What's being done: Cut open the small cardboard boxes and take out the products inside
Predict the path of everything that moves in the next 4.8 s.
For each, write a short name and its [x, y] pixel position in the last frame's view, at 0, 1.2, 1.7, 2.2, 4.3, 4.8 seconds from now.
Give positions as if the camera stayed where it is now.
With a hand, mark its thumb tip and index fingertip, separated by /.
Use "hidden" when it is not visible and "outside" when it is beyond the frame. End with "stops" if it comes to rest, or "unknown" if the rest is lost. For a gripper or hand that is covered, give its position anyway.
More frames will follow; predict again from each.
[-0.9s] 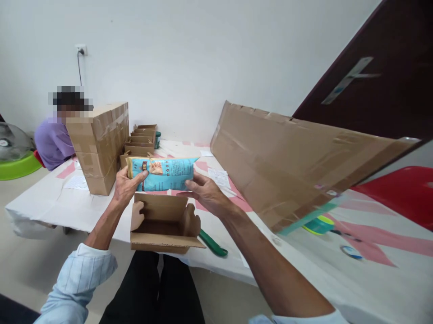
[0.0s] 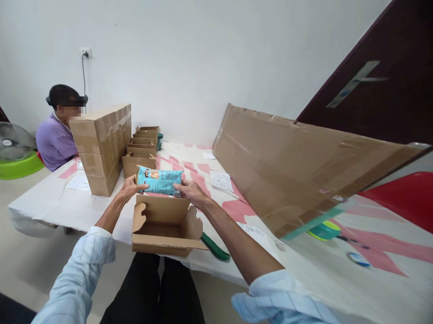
light blue snack packet: [160, 181] [171, 163] [153, 189] [142, 182] [147, 169] [147, 169]
left hand: [153, 188]/[144, 182] [154, 173]/[147, 163] [145, 194]/[140, 191] [133, 183]/[127, 177] [135, 212]/[136, 195] unknown
right hand: [171, 185]/[173, 186] [188, 171]/[183, 166] [165, 196]/[174, 196] [155, 182]/[159, 183] [212, 239]/[211, 233] [210, 238]/[210, 235]

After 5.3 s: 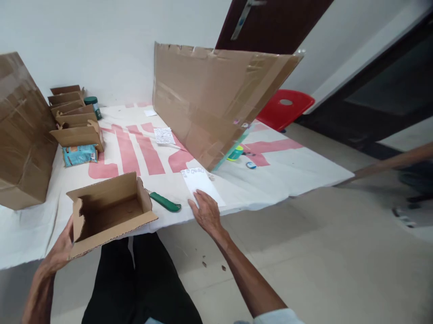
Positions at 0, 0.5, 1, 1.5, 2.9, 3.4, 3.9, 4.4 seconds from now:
open small cardboard box: [110, 214] [111, 217] [120, 232] [116, 225] [128, 212] [68, 279] [81, 253] [109, 230]
left hand: [91, 249]/[83, 205] [92, 257]/[85, 210] [97, 263]/[79, 213] [97, 262]/[73, 215] [109, 257]/[87, 203] [26, 281]/[30, 236] [20, 257]/[34, 236] unknown
right hand: [190, 199]/[191, 194] [173, 208]/[173, 205] [166, 208]/[164, 198] [151, 212]/[150, 197] [166, 202]/[164, 206] [82, 296]/[78, 252] [120, 256]/[116, 227] [144, 227]/[141, 212]

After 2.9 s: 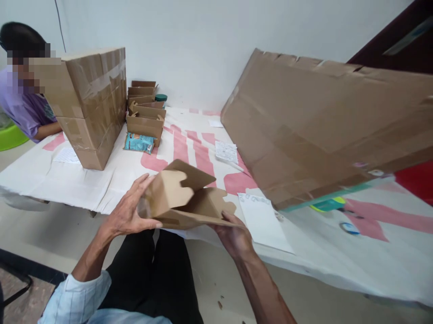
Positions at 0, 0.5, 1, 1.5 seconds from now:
open small cardboard box: [186, 200] [130, 224] [137, 212] [161, 207]
left hand: [161, 227]/[154, 176] [98, 212]/[99, 184] [92, 195]/[98, 185] unknown
right hand: [220, 209]/[213, 212] [146, 242]/[156, 209] [174, 232]/[181, 206] [193, 220]/[189, 207]

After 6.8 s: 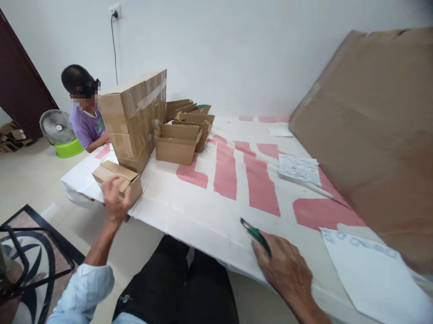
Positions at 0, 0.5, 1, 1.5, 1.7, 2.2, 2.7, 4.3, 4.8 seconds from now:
taped small cardboard box: [118, 183] [134, 191] [192, 219] [193, 210] [197, 211] [198, 211] [193, 210] [190, 205] [169, 198]
small white sticker: hidden hidden hidden hidden [162, 203] [162, 203] [162, 203] [253, 186] [343, 254]
left hand: [127, 188]/[125, 181] [117, 181]/[113, 179] [157, 229]/[162, 195] [161, 225]/[160, 187] [165, 229]/[160, 187] [175, 233]/[168, 189] [184, 240]/[176, 190] [162, 217]/[160, 180] [157, 212]/[158, 193]
right hand: [256, 242]/[255, 232] [257, 240]/[255, 231] [258, 241]/[256, 230] [259, 241]/[256, 230] [259, 242]/[255, 230] [258, 242]/[256, 233] [216, 218]/[208, 213] [250, 185]/[245, 194] [335, 247]/[323, 254]

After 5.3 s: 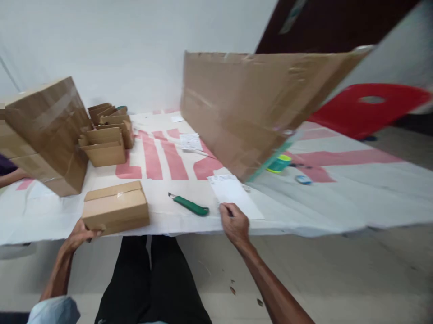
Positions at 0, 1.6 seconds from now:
taped small cardboard box: [116, 208] [119, 199]
left hand: [101, 231]/[100, 212] [97, 211]/[101, 201]

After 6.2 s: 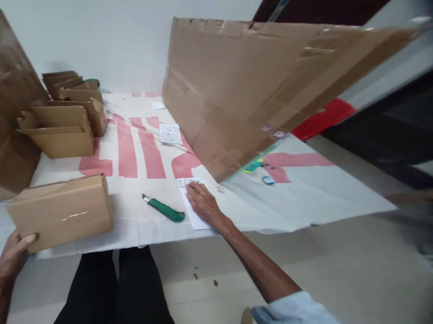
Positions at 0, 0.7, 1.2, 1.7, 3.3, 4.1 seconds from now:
taped small cardboard box: [62, 212] [75, 214] [89, 212] [97, 217] [94, 215] [92, 217]
left hand: [37, 232]/[39, 225] [35, 235]/[47, 217] [46, 230]/[65, 212] [54, 244]/[66, 211] [58, 228]/[57, 200] [55, 232]/[54, 203]
right hand: [188, 193]/[182, 188] [139, 223]/[138, 207] [125, 215]/[123, 201] [128, 214]/[121, 207] [132, 207]/[126, 197] [130, 210]/[126, 197]

